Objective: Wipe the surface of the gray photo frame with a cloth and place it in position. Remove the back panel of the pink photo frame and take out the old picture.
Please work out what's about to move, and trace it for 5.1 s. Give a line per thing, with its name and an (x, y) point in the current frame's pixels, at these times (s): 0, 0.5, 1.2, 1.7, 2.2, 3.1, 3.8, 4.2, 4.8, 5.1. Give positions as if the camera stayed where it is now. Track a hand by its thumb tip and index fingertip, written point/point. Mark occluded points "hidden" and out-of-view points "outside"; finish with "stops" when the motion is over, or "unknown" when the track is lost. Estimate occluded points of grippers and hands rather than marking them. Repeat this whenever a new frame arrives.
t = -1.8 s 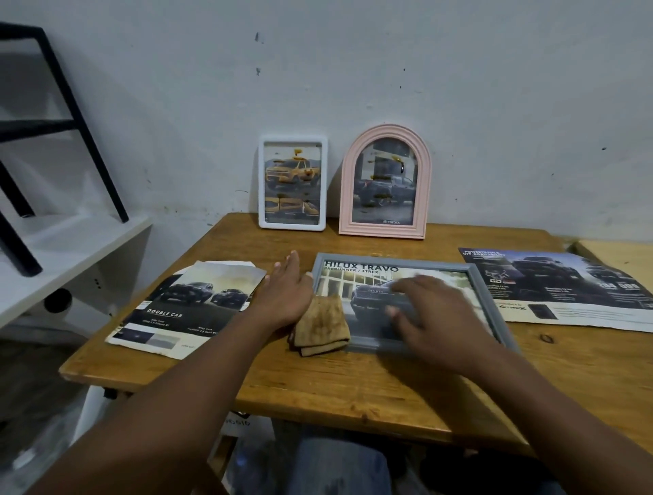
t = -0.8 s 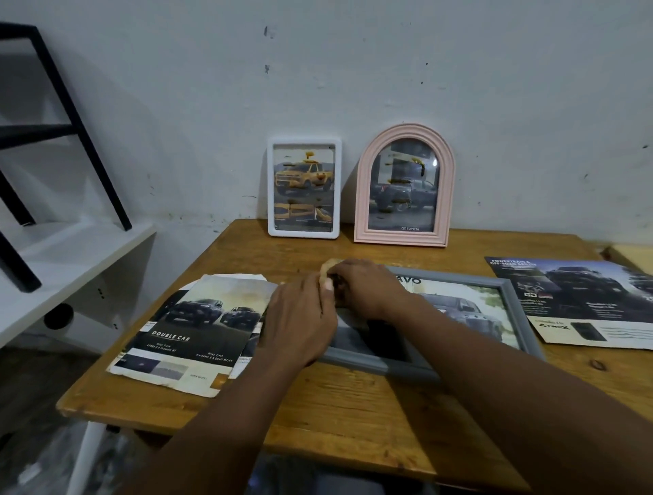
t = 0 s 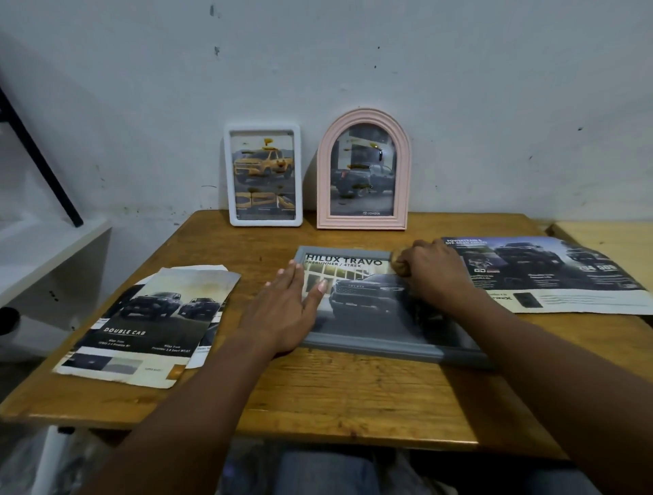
gray photo frame: (383, 304) (386, 302) (380, 301) (387, 240) (480, 170) (491, 175) stops
brown cloth: (401, 264) (536, 321) (540, 370) stops
left hand: (321, 285)/(301, 262) (325, 278)/(311, 262) (320, 274)/(296, 259) (318, 224)/(296, 209) (440, 187)/(409, 159) (482, 168)/(457, 157) (477, 140)/(449, 126) (397, 125)/(375, 95) (350, 159)/(330, 123) (351, 176)/(330, 136)
right hand: (410, 270)/(402, 262) (546, 302)/(519, 311) (454, 290)/(468, 291) (471, 223)/(486, 202) (561, 202)/(576, 168) (550, 188)/(557, 173) (541, 168)/(546, 151) (479, 119)/(475, 89) (391, 148)/(392, 111) (388, 158)/(397, 118)

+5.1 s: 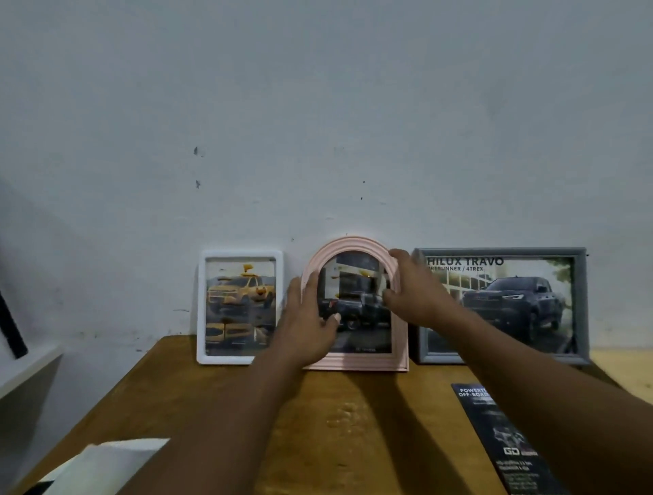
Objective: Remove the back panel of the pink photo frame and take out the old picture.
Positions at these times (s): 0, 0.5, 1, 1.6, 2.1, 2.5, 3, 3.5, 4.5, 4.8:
pink arched photo frame: (355, 305) (358, 319) (405, 448) outside outside outside outside outside outside outside
brown arched back panel: hidden hidden hidden outside outside outside outside outside outside (534, 473)
arched truck picture with white back: (355, 305) (358, 319) (401, 432) hidden hidden hidden hidden hidden outside outside
left hand: (339, 314)/(315, 267) (339, 321)/(315, 274) (369, 389)/(344, 364) (360, 330)/(349, 317) (339, 440)/(315, 407) (348, 452)/(325, 407) (353, 456)/(327, 415) (364, 469)/(329, 399) (332, 391)/(308, 342) (452, 425)/(421, 361)
right hand: (382, 294)/(389, 249) (388, 297)/(392, 258) (443, 325)/(436, 326) (389, 337)/(397, 344) (406, 467)/(409, 430) (384, 460)/(391, 421) (358, 440)/(365, 417) (339, 397)/(362, 387) (424, 364)/(422, 345) (523, 353)/(512, 350)

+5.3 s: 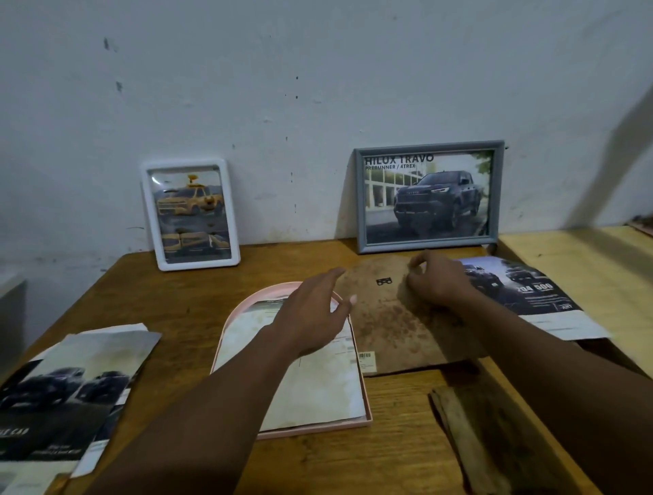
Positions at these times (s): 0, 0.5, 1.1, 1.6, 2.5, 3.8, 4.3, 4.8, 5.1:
arched truck picture with white back: (301, 373) (301, 373) (278, 367) (277, 358) (439, 274) (519, 303) stops
Double Cab car brochure: (61, 408) (61, 408) (61, 408) (61, 408) (61, 408) (61, 408) (61, 408) (30, 416) (33, 416)
left hand: (356, 294)/(344, 264) (275, 310)/(264, 282) (266, 325)/(252, 287) (264, 322)/(253, 286) (403, 257)/(397, 251) (358, 304)/(356, 259) (100, 388)/(88, 348) (73, 391)/(59, 363) (75, 391)/(67, 361)
right hand: (409, 274)/(411, 266) (304, 315)/(311, 288) (302, 316)/(308, 289) (314, 297)/(309, 279) (470, 251)/(468, 227) (375, 286)/(369, 257) (140, 370)/(139, 336) (104, 380)/(122, 331) (103, 382)/(110, 335)

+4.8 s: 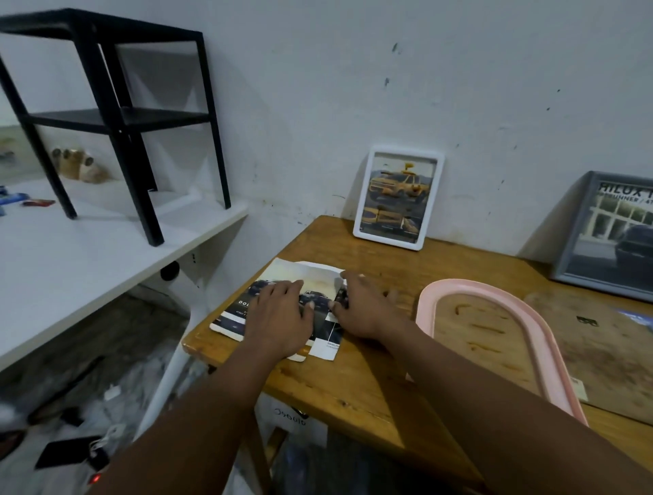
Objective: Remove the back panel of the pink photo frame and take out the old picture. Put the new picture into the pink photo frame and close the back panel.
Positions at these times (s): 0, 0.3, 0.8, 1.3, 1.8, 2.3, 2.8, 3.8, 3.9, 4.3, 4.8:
brown arched back panel: (597, 352) (597, 352) (597, 352) (597, 352) (597, 352) (597, 352) (597, 352) (593, 355) (596, 353) (651, 334) (527, 335)
arched picture with car dashboard print: (325, 335) (326, 335) (327, 335) (370, 295) (491, 329) (482, 343) (504, 341) (481, 327) (481, 328) (483, 327) (447, 354)
Double Cab car brochure: (276, 306) (277, 307) (275, 306) (307, 298) (336, 312) stops
left hand: (311, 301)/(300, 278) (312, 301)/(305, 278) (307, 301)/(296, 280) (344, 294)/(331, 274) (441, 305)/(435, 278) (451, 316)/(447, 297) (474, 317)/(464, 296) (450, 309)/(438, 284) (451, 309)/(439, 285) (452, 309)/(441, 285) (463, 289)/(465, 284)
right hand: (330, 301)/(341, 271) (329, 303)/(337, 271) (331, 299)/(338, 264) (374, 276)/(379, 232) (541, 312)/(524, 281) (520, 338)/(516, 298) (638, 365)/outside (584, 349)/outside (589, 346)/outside outside (553, 327)/(600, 308)

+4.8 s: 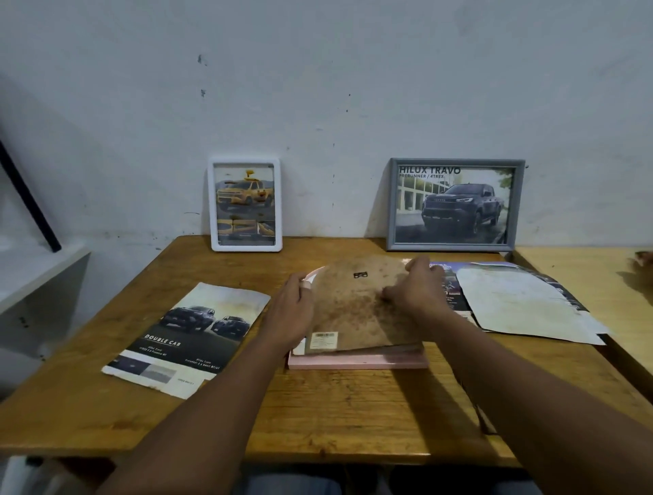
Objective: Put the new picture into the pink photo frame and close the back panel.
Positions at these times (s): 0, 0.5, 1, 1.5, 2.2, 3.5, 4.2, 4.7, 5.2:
pink arched photo frame: (355, 332) (355, 332) (355, 332) (355, 332) (355, 332) (355, 332) (355, 332) (350, 317) (379, 300)
brown arched back panel: (362, 304) (356, 316) (351, 321) (349, 323) (349, 322) (350, 322) (347, 321) (350, 317) (377, 300)
left hand: (305, 279)/(311, 273) (314, 297)/(314, 280) (328, 294)/(322, 273) (329, 292)/(317, 269) (338, 296)/(321, 262) (337, 294)/(322, 261) (338, 294)/(324, 263) (342, 308)/(328, 285) (370, 295)/(343, 269)
right hand: (379, 291)/(408, 266) (371, 289)/(386, 273) (358, 278)/(367, 266) (351, 282)/(362, 259) (354, 281)/(361, 270) (362, 274)/(358, 268) (353, 293)/(357, 278) (370, 284)/(390, 277) (430, 250)/(428, 251)

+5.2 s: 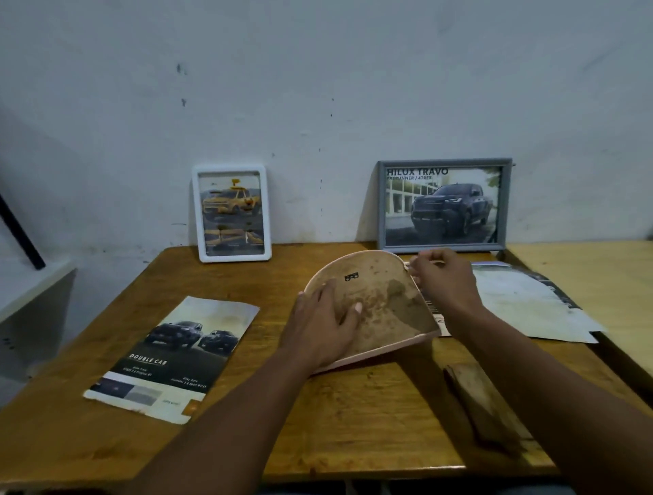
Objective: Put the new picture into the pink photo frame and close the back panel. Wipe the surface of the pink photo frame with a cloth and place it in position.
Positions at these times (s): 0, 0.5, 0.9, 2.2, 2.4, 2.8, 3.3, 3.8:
brown cloth: (485, 406) (485, 406) (485, 406) hidden hidden (460, 390) (472, 347) (346, 249)
pink arched photo frame: (367, 309) (424, 331) (404, 318) (347, 313) (353, 314) (353, 314) (355, 313) (355, 318)
brown arched back panel: (367, 307) (424, 329) (404, 316) hidden hidden hidden hidden hidden
left hand: (360, 304)/(331, 276) (394, 317)/(377, 293) (381, 310)/(357, 288) (334, 324)/(314, 289) (359, 334)/(341, 291) (387, 362)/(365, 306) (345, 317)/(327, 282) (317, 287)/(306, 257)
right hand: (417, 255)/(416, 256) (436, 285)/(456, 280) (441, 284)/(455, 280) (377, 317)/(388, 289) (406, 334)/(411, 304) (460, 404)/(461, 360) (478, 352)/(468, 334) (345, 252)/(343, 239)

